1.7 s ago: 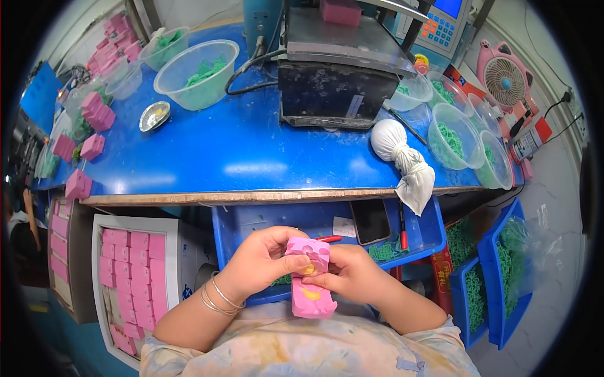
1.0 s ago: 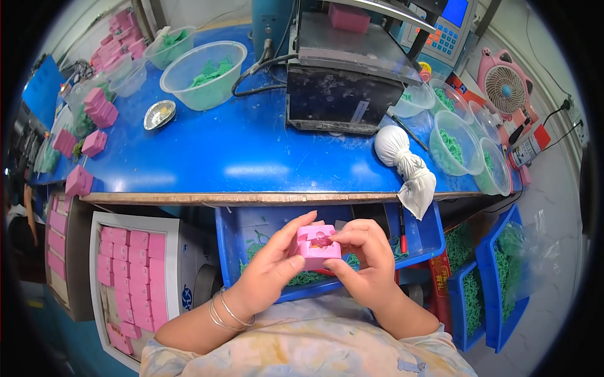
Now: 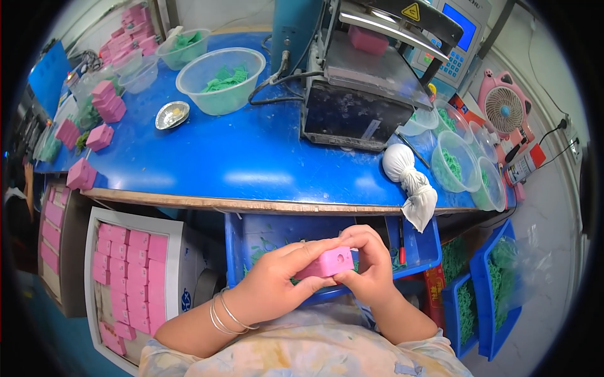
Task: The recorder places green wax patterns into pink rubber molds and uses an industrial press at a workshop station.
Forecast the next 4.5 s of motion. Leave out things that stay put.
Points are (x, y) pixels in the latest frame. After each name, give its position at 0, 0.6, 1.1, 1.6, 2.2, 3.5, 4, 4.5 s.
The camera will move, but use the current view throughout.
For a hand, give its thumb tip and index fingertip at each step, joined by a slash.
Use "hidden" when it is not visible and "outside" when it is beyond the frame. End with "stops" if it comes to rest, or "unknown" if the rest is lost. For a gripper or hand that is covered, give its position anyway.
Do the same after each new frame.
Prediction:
pink rubber mold: (327, 263) (258, 182) (226, 184) (301, 178) (337, 267) (356, 272) (363, 299) (341, 264)
pink rubber mold: (368, 41) (368, 41) (389, 69) (328, 181) (310, 170) stops
clear acrylic plate: (376, 74) (376, 74) (376, 130) (310, 258) (323, 260) (315, 232) (320, 236) (321, 255)
left hand: (324, 282)/(336, 242) (273, 217)/(264, 161) (248, 224)/(223, 156) (321, 209)/(299, 146) (333, 307)/(344, 283) (357, 295)/(356, 242) (363, 320)/(382, 268) (327, 299)/(337, 270)
right hand: (325, 277)/(337, 248) (422, 103)/(382, 111) (427, 177)/(387, 148) (348, 285)/(315, 252) (338, 311)/(317, 296) (337, 308)/(321, 287) (328, 312)/(319, 276) (340, 315)/(321, 280)

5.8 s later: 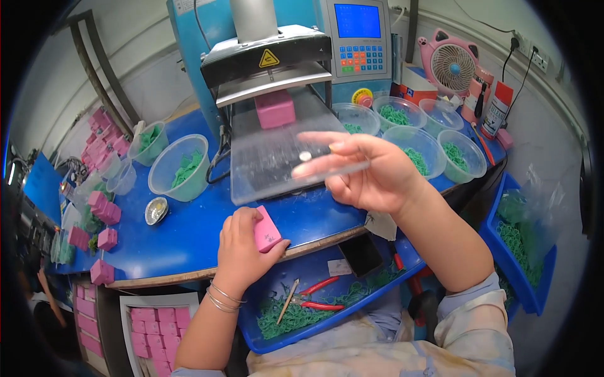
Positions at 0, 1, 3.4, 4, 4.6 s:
pink rubber mold: (264, 229) (260, 228) outside hidden hidden
clear acrylic plate: (291, 151) (272, 131) hidden (282, 130) (283, 125)
left hand: (280, 243)/(257, 217) (274, 240)/(251, 215) outside (162, 317)/(146, 316) (160, 313)/(141, 312)
right hand: (340, 143)/(304, 140) (300, 114)/(302, 147) (335, 109)/(338, 125) (332, 108)/(337, 143) (330, 113)/(326, 150)

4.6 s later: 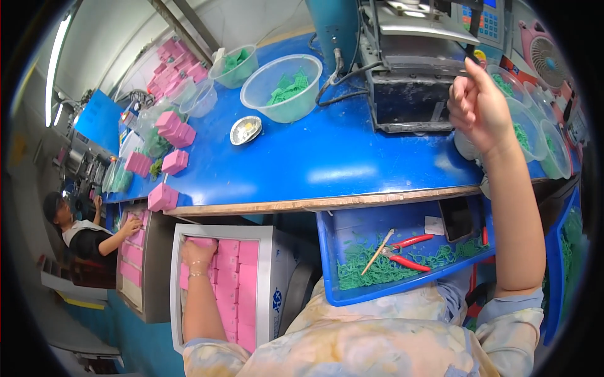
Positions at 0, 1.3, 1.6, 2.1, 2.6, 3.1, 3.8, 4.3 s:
pink rubber mold with removable core: (201, 244) (366, 252) (358, 258) (359, 262) (400, 295) (360, 264) (367, 275) (374, 266)
small pink and yellow mold core: hidden (395, 257) (393, 263) (458, 165) stops
green wax ring pattern: hidden hidden hidden hidden hidden (357, 246) (368, 265) hidden
left hand: (216, 246)/(195, 244) (375, 273)/(379, 233) (350, 261)/(363, 230) (375, 279)/(365, 233) (391, 295)/(405, 274) (329, 215)/(369, 239) (333, 227)/(380, 248) (388, 269)/(385, 242)
right hand: (466, 63)/(463, 98) (399, 242)/(390, 275) (415, 238)/(395, 268) (402, 221)/(387, 233) (400, 280)/(399, 270) (384, 287)/(387, 276) (381, 256)/(376, 257) (381, 269)/(385, 264)

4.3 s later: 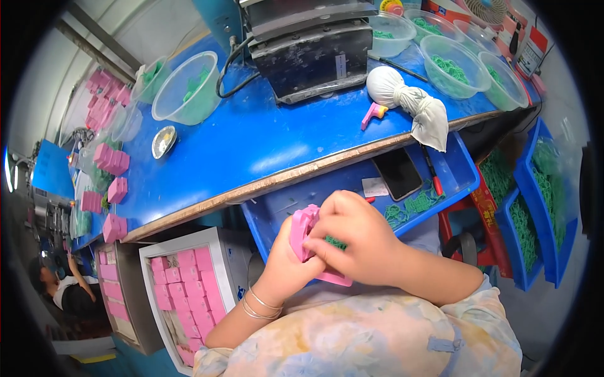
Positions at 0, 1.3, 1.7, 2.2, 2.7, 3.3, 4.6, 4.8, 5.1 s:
pink rubber mold with removable core: (308, 243) (311, 257) (313, 255) (302, 249) (248, 154) stops
green wax ring pattern: hidden (314, 255) (318, 253) (313, 260) (338, 201) (335, 265) (326, 255) stops
left hand: (325, 243)/(318, 216) (279, 242)/(313, 218) (279, 242)/(312, 218) (286, 268)/(297, 219) (261, 175)/(238, 147) (325, 255)/(331, 250) (325, 268)/(327, 242) stops
right hand: (312, 245)/(316, 240) (330, 253)/(326, 247) (329, 252)/(328, 246) (339, 270)/(333, 256) (357, 219)/(345, 238) (329, 242)/(342, 260) (333, 255)/(334, 251) stops

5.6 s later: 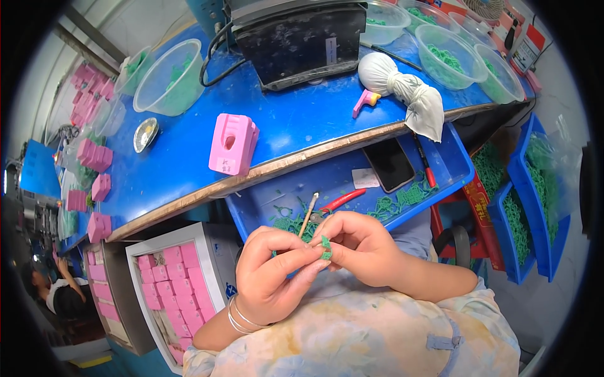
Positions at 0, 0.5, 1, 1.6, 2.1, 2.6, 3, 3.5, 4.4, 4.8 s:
pink rubber mold with removable core: (233, 144) (233, 144) (232, 149) (262, 174) (245, 218) (284, 232) (302, 228) (307, 225) (333, 258) (332, 230)
small pink and yellow mold core: (365, 101) (365, 101) (365, 101) (365, 101) (365, 101) (365, 101) (365, 101) (334, 144) (326, 237) (330, 225)
green wax ring pattern: (325, 249) (326, 223) (491, 100) hidden hidden hidden hidden hidden hidden hidden
white cloth powder pouch: (400, 89) (400, 89) (400, 89) (400, 89) (400, 89) (363, 144) (397, 72) (402, 81) stops
left hand: (319, 263)/(318, 250) (269, 261)/(268, 220) (242, 165)/(212, 134) (288, 205)/(251, 157) (213, 198)/(242, 181) (254, 197)/(297, 196) (301, 226)/(314, 204) (306, 226)/(296, 202) (330, 251)/(325, 226) (332, 238)/(328, 224)
right hand: (321, 248)/(319, 247) (329, 234)/(332, 236) (486, 115)/(488, 110) (447, 4)/outside (333, 274)/(317, 234) (379, 181)/(362, 158) (412, 97)/(406, 65) (358, 150)/(347, 139) (324, 235)/(340, 218) (320, 201)/(320, 208)

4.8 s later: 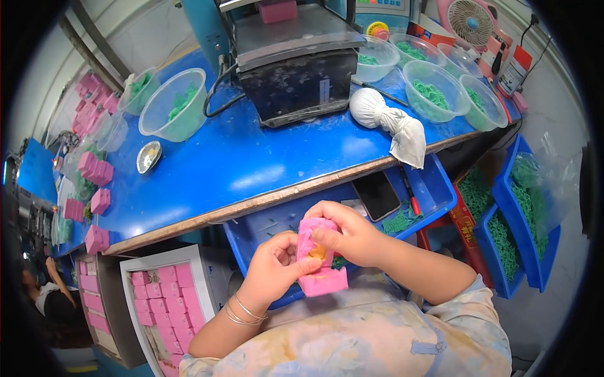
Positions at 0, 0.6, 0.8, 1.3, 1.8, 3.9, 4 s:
pink rubber mold with removable core: (320, 256) (315, 261) (315, 270) (314, 272) (309, 251) (299, 240) (300, 248)
clear acrylic plate: (295, 34) (295, 34) (295, 34) (295, 34) (295, 34) (309, 240) (308, 246)
small pink and yellow mold core: (318, 252) (314, 261) (313, 259) (314, 267) hidden hidden hidden
left hand: (320, 263)/(316, 251) (305, 254)/(297, 242) (308, 255)/(298, 242) (308, 259)/(313, 245) (301, 260)/(304, 219) (310, 269)/(291, 240) (314, 281)/(297, 256)
right hand: (309, 231)/(309, 236) (317, 262)/(316, 234) (311, 271)/(304, 251) (314, 279)/(311, 262) (322, 262)/(321, 237) (339, 283)/(310, 257) (340, 285)/(313, 264)

